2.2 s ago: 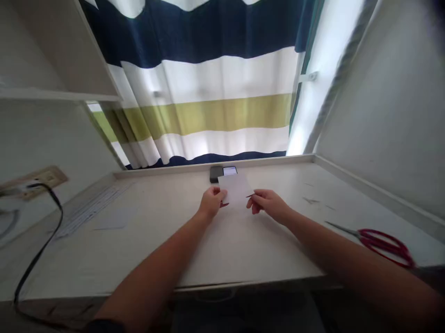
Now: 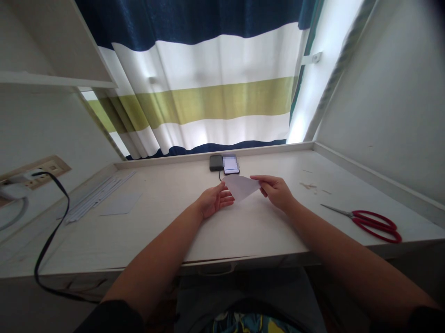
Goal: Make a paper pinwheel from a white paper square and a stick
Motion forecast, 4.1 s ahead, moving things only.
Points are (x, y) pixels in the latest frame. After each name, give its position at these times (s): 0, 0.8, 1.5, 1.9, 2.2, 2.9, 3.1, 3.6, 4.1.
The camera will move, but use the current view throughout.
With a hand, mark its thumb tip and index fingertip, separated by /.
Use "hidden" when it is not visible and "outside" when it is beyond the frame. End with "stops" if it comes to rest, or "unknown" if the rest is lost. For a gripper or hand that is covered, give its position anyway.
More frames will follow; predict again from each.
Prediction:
white paper square: (241, 187) (241, 187) (237, 191) (237, 192) (238, 192) (238, 192) (239, 192) (238, 192) (247, 204)
left hand: (227, 182)/(233, 189) (235, 194)/(235, 193) (233, 189)/(236, 190) (232, 188)/(237, 189) (232, 188)/(238, 189) (236, 191)/(239, 195) (238, 195)/(240, 196) (241, 201)/(241, 202) (242, 210)/(245, 211)
right hand: (260, 183)/(250, 178) (250, 191)/(249, 193) (246, 202)/(236, 183) (246, 200)/(239, 186) (245, 201)/(238, 185) (244, 201)/(237, 186) (244, 201)/(237, 186) (245, 194)/(241, 178) (245, 189)/(248, 198)

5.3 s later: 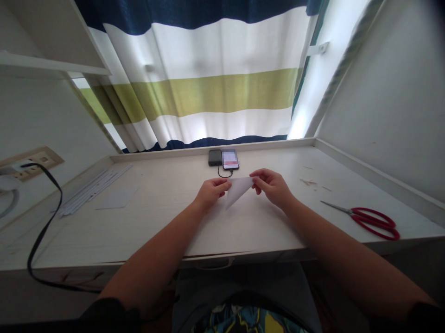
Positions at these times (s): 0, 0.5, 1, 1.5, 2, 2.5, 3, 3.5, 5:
right hand: (253, 179)/(251, 177) (250, 188)/(250, 179) (251, 182)/(252, 183) (251, 182)/(254, 179) (251, 185)/(250, 178) (252, 186)/(249, 179) (251, 186)/(252, 184) (250, 184)/(254, 184) (248, 183)/(246, 182)

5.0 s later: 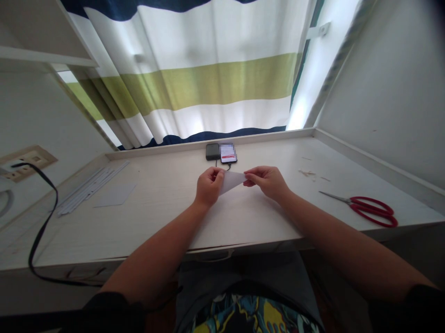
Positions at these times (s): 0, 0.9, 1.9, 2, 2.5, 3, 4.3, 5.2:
white paper square: (232, 179) (232, 179) (233, 186) (233, 187) (233, 185) (251, 167) (246, 173) (244, 175)
left hand: (223, 172)/(225, 174) (224, 171)/(225, 171) (231, 176)/(232, 176) (233, 178)/(233, 180) (239, 195)/(235, 197) (229, 185)/(227, 181) (231, 180)/(233, 178) (229, 180)/(228, 179)
right hand: (246, 176)/(244, 175) (247, 174)/(244, 173) (233, 178)/(241, 187) (234, 180)/(242, 188) (236, 180)/(246, 188) (260, 160)/(267, 173) (248, 172)/(248, 171) (247, 174)/(248, 174)

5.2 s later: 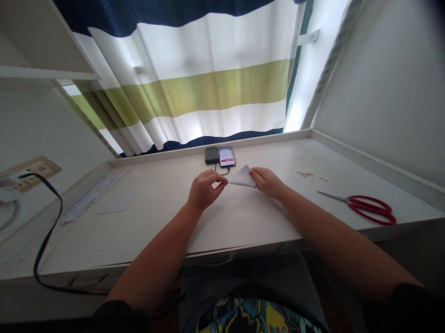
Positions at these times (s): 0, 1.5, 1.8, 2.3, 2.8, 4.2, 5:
left hand: (227, 183)/(226, 182) (233, 180)/(233, 180) (233, 180)/(230, 178) (228, 176)/(225, 174) (228, 179)/(223, 172) (243, 188)/(241, 190) (253, 196)/(246, 192)

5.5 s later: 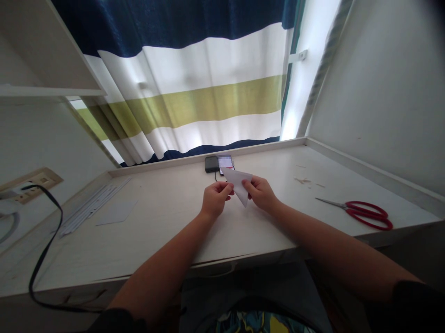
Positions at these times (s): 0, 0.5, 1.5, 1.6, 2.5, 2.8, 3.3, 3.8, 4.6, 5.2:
white paper square: (238, 183) (236, 190) (236, 195) (235, 197) (234, 194) (234, 195) (234, 199) (238, 199) (238, 195) (236, 194)
left hand: (234, 185)/(232, 188) (234, 186)/(233, 189) (229, 183)/(233, 190) (231, 185)/(233, 192) (233, 188)/(233, 185) (232, 189)/(234, 187) (236, 191)/(238, 193) (238, 199)/(237, 203) (233, 204)/(229, 206) (230, 195)/(229, 196)
right hand: (242, 181)/(241, 187) (243, 182)/(242, 191) (246, 190)/(238, 188) (246, 191)/(238, 190) (241, 190)/(237, 186) (240, 191)/(240, 194) (239, 194)/(240, 200) (240, 195)/(248, 204) (246, 196)/(254, 206) (241, 197)/(244, 206)

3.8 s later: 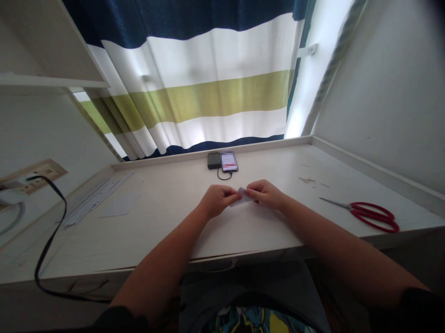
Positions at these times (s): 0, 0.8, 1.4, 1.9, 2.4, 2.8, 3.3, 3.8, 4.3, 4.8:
white paper square: (241, 196) (241, 192) (239, 191) (243, 192) (242, 190) (240, 188) (232, 186) (232, 189) (221, 184) (222, 188)
red-handled scissors: (359, 210) (359, 210) (359, 210) (359, 210) (359, 210) (359, 210) (359, 210) (340, 206) (245, 191) (248, 198)
left hand: (242, 196)/(240, 199) (236, 201)/(232, 202) (234, 191)/(232, 193) (237, 192)/(237, 191) (237, 193)/(236, 187) (235, 186)/(234, 186) (229, 184)/(228, 184) (231, 187)/(228, 187) (218, 182)/(215, 184) (218, 185)/(217, 186)
right hand: (244, 192)/(251, 202) (249, 193)/(257, 204) (244, 194)/(246, 203) (241, 188)/(240, 188) (241, 187)/(242, 186) (240, 185)/(243, 189) (337, 193)/(342, 194) (354, 218)/(355, 215) (240, 202)/(248, 200) (244, 208)/(252, 207)

